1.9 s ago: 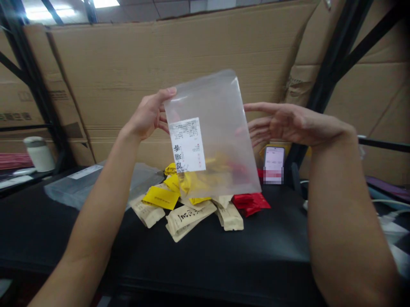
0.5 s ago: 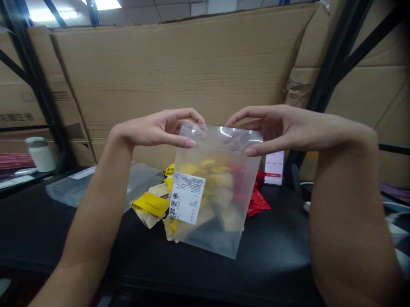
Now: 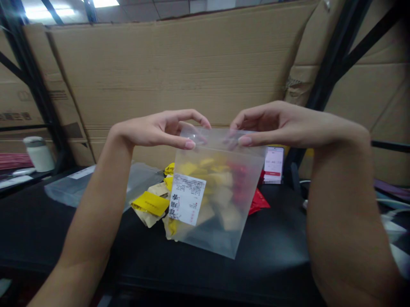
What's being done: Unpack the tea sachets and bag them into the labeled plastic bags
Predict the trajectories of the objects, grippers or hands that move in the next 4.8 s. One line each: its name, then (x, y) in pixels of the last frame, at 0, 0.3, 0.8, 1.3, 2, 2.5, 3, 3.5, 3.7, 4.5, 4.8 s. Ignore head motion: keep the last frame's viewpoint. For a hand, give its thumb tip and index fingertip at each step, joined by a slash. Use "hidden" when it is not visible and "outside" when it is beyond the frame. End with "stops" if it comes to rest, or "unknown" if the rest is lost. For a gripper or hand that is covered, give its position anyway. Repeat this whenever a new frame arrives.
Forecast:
translucent labeled plastic bag: (215, 191) (215, 190) (215, 189) (216, 189) (214, 192) (215, 190) (216, 191) (215, 191) (216, 192) (214, 192) (220, 216)
yellow tea sachet: hidden hidden hidden hidden hidden hidden hidden (208, 238) (208, 239) (208, 241) (219, 269)
left hand: (194, 152)/(212, 132) (198, 151)/(216, 133) (199, 153)/(216, 132) (199, 152)/(216, 133) (202, 153)/(214, 137) (201, 153)/(213, 139) (202, 154)/(213, 142) (203, 153)/(212, 143) (203, 153)/(212, 143) (205, 153)/(214, 142) (209, 161)/(211, 154)
right hand: (240, 147)/(229, 142) (238, 149)/(230, 144) (239, 148)/(227, 143) (236, 148)/(224, 142) (235, 150)/(222, 144) (237, 155)/(228, 151) (234, 151)/(228, 151) (231, 151)/(233, 153) (230, 150)/(230, 152) (228, 156)/(221, 153) (222, 159)/(217, 156)

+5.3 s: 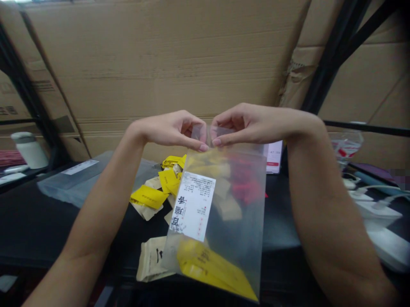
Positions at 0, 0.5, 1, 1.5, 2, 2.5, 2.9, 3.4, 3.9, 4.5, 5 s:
translucent labeled plastic bag: (219, 213) (220, 188) (205, 148) (203, 142) (204, 149) (209, 168) (214, 185) (214, 185) (213, 184) (213, 187) (213, 187)
yellow tea sachet: (215, 269) (212, 238) (198, 195) (195, 190) (200, 196) (202, 214) (204, 232) (204, 233) stops
beige tea sachet: (170, 258) (170, 258) (170, 258) (180, 244) (178, 238) (209, 105) (251, 64) (219, 118) (218, 136) (221, 127) (219, 135)
left hand: (207, 153)/(201, 150) (204, 150)/(208, 142) (190, 120)/(192, 115) (183, 117)/(187, 110) (186, 121)/(192, 114) unknown
right hand: (216, 152)/(218, 148) (218, 138)/(217, 135) (182, 181)/(176, 163) (141, 296)/(147, 299) (129, 303)/outside (214, 105)/(216, 33) (259, 59)/(282, 13) (223, 103)/(217, 83) (214, 119)/(206, 111) (220, 104)/(214, 98) (215, 114)/(208, 110)

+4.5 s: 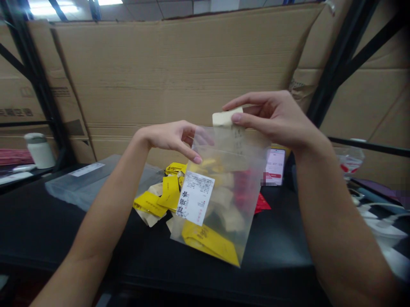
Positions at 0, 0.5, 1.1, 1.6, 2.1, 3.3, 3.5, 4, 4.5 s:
translucent labeled plastic bag: (220, 196) (219, 197) (221, 195) (222, 195) (223, 186) (210, 167) (209, 166) (217, 141) (191, 166)
yellow tea sachet: (209, 243) (210, 244) (214, 242) (215, 242) (208, 239) (162, 188) (155, 174) (166, 154) (149, 170)
beige tea sachet: (229, 139) (226, 147) (227, 206) (229, 206) (232, 204) (201, 185) (197, 183) (197, 165) (177, 179)
left hand: (199, 166)/(217, 152) (200, 165)/(214, 154) (200, 164)/(215, 152) (203, 163)/(217, 149) (204, 144)/(216, 127) (186, 134)/(195, 121) (181, 127)/(189, 116) (184, 120)/(188, 100) (169, 144)/(171, 145)
right hand: (230, 120)/(223, 113) (225, 128)/(217, 123) (224, 141)/(215, 131) (224, 134)/(217, 127) (232, 128)/(223, 120) (248, 106)/(247, 109) (234, 132)/(231, 125) (240, 126)/(240, 115) (216, 148)/(220, 123)

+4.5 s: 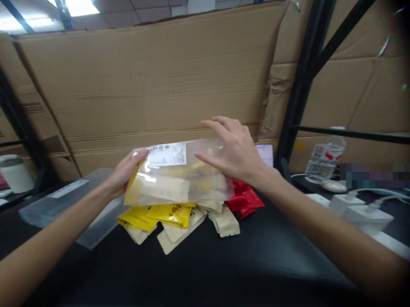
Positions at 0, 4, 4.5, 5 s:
translucent labeled plastic bag: (179, 173) (173, 187) (178, 174) (184, 159)
yellow tea sachet: (133, 183) (134, 201) (138, 195) (143, 188)
beige tea sachet: (165, 188) (163, 196) (169, 188) (176, 180)
beige tea sachet: hidden (207, 190) (209, 191) (223, 182)
left hand: (153, 153)/(156, 154) (136, 176)/(139, 174) unknown
right hand: (200, 154)/(201, 127) (222, 196)/(210, 188) (223, 193)/(213, 182) (249, 166)/(240, 166)

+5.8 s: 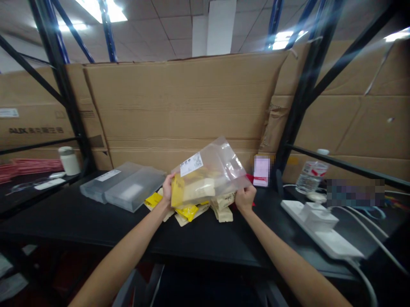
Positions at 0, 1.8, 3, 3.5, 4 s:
translucent labeled plastic bag: (208, 174) (204, 181) hidden hidden (192, 158)
yellow tea sachet: (177, 191) (173, 188) hidden hidden (163, 177)
beige tea sachet: (199, 189) (194, 192) hidden hidden (185, 174)
beige tea sachet: (225, 200) (244, 177) (232, 170) (239, 167) (239, 194)
left hand: (176, 175)/(184, 172) (176, 171)/(177, 166) unknown
right hand: (238, 182)/(237, 190) (252, 167)/(252, 169) (246, 168)/(249, 169) (248, 168)/(256, 174) (236, 180)/(243, 184)

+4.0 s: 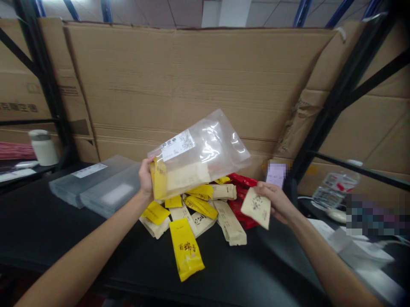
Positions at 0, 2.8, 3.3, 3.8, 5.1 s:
translucent labeled plastic bag: (199, 156) hidden (209, 200) hidden (212, 205)
yellow tea sachet: (160, 178) hidden (167, 196) hidden (169, 197)
beige tea sachet: (188, 177) hidden (190, 209) hidden (190, 211)
yellow tea sachet: (186, 248) (235, 176) (212, 197) (211, 201) (197, 191)
right hand: (253, 189)/(261, 195) (250, 182)/(245, 176) (221, 213)/(221, 202) (214, 222)/(220, 222) (209, 229)/(205, 208)

